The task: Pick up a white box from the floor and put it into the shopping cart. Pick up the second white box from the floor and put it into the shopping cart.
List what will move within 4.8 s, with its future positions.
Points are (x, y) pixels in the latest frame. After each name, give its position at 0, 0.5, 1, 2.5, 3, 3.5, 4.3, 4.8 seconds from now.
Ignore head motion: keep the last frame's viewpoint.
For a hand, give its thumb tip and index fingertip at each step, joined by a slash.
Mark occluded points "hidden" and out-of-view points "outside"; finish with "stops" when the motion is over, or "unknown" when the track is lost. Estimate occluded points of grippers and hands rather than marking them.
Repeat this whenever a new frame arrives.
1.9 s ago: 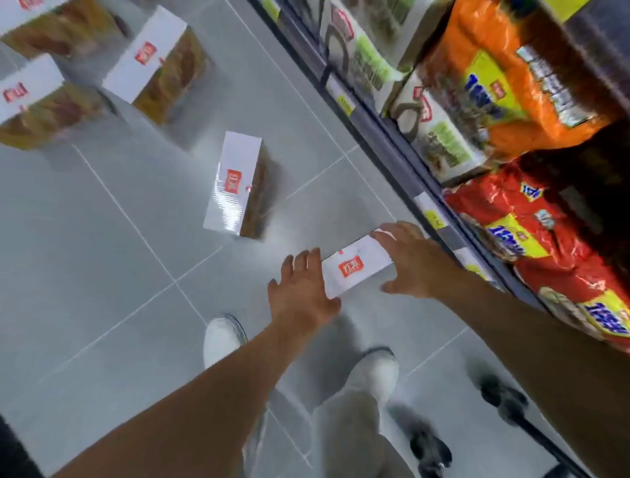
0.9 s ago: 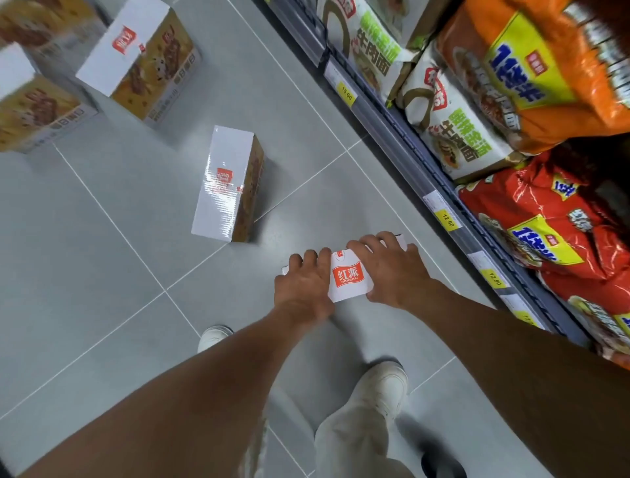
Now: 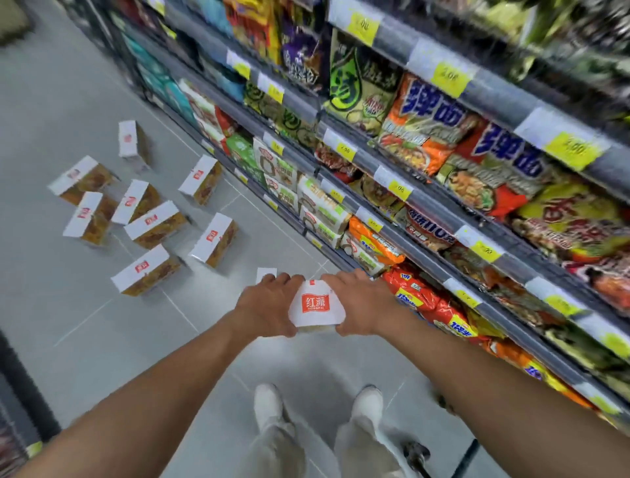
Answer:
white box with red logo and yellow sides: (315, 305) (313, 301) (506, 378) outside outside outside outside outside
left hand: (302, 327)/(304, 275) (285, 333)/(313, 251) (453, 387)/(520, 332) outside outside outside outside outside
right hand: (337, 330)/(324, 275) (336, 349)/(339, 272) (514, 450)/(540, 358) outside outside outside outside outside

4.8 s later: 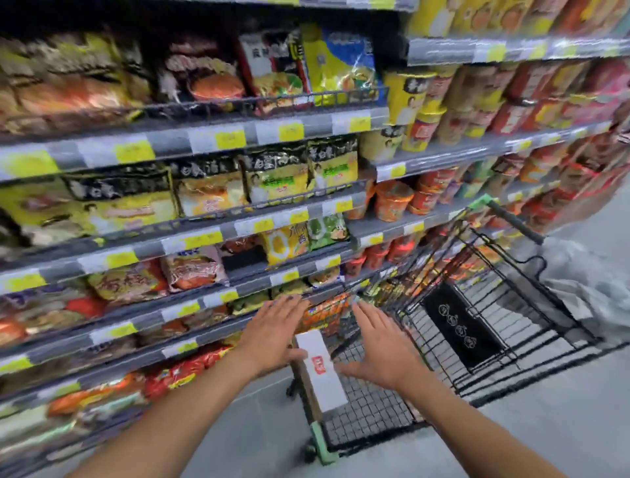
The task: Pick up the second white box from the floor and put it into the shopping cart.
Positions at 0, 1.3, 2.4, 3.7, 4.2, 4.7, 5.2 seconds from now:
left hand: (312, 350)/(307, 292) outside outside outside outside outside unknown
right hand: (332, 362)/(355, 297) outside outside outside outside outside outside

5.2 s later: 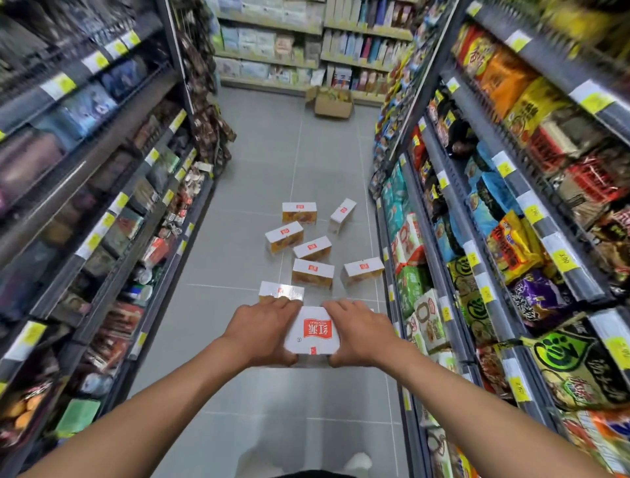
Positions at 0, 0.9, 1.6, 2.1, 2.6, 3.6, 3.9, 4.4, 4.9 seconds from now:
white box with red logo and yellow sides: (315, 331) (136, 354) outside hidden hidden hidden outside outside outside
left hand: (300, 355)/(299, 302) (144, 387)/(99, 349) outside unknown
right hand: (322, 357)/(324, 305) (163, 370)/(126, 322) outside unknown

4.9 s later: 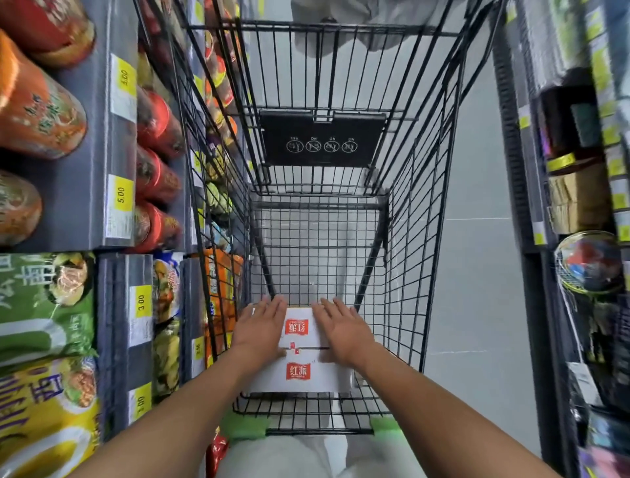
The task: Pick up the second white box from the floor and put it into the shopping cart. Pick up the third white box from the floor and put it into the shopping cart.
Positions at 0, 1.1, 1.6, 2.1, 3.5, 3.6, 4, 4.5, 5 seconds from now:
white box with red logo and yellow sides: (297, 327) (296, 346) stops
left hand: (288, 343)/(283, 291) outside outside outside outside outside outside outside outside
right hand: (320, 352)/(317, 296) outside outside outside outside outside outside outside outside

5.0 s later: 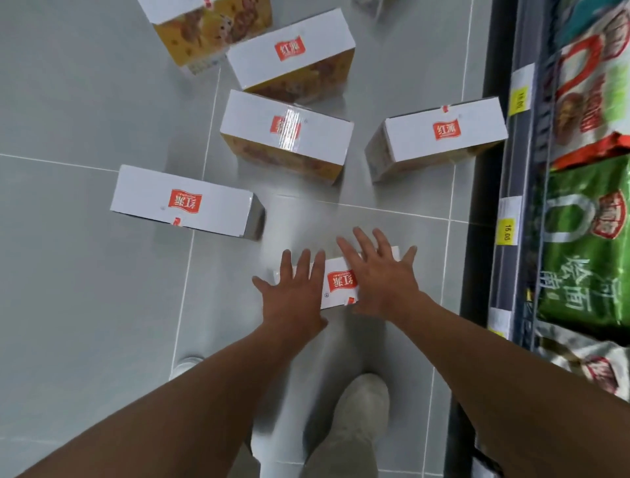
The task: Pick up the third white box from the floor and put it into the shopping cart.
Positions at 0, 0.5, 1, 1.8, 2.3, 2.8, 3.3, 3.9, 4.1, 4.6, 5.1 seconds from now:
white box with red logo and yellow sides: (341, 281) (339, 284) (340, 348) hidden hidden hidden hidden hidden hidden hidden hidden
left hand: (337, 316)/(320, 250) (322, 313)/(317, 253) (277, 441)/(293, 239) unknown
right hand: (335, 299)/(340, 234) (339, 308)/(343, 251) (341, 426)/(365, 250) unknown

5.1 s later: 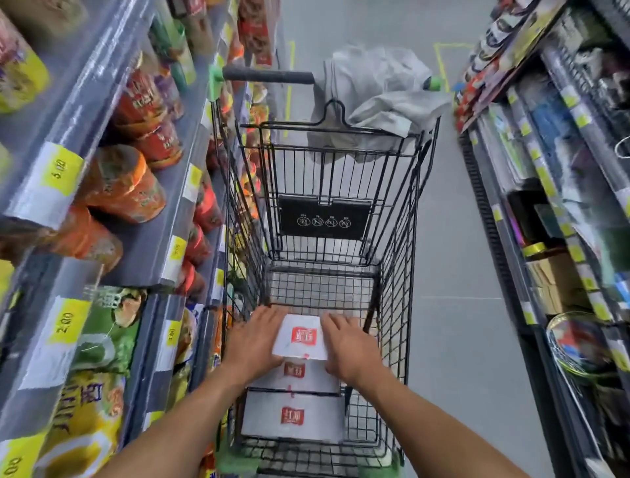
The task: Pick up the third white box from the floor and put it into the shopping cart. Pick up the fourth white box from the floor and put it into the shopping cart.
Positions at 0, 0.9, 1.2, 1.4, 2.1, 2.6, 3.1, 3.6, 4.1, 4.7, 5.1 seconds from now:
white box with red logo and yellow sides: (302, 336) (295, 326) (293, 335) (293, 334) (297, 329) (297, 329) hidden hidden hidden hidden hidden
left hand: (295, 358)/(286, 307) (279, 344)/(279, 305) (273, 347)/(279, 317) (274, 345)/(279, 317) (312, 332)/(310, 284) (435, 417)/(443, 327) outside unknown
right hand: (321, 356)/(323, 308) (307, 342)/(311, 306) (311, 351)/(309, 315) (305, 350)/(309, 315) (320, 341)/(341, 286) (460, 432)/(522, 368) outside unknown

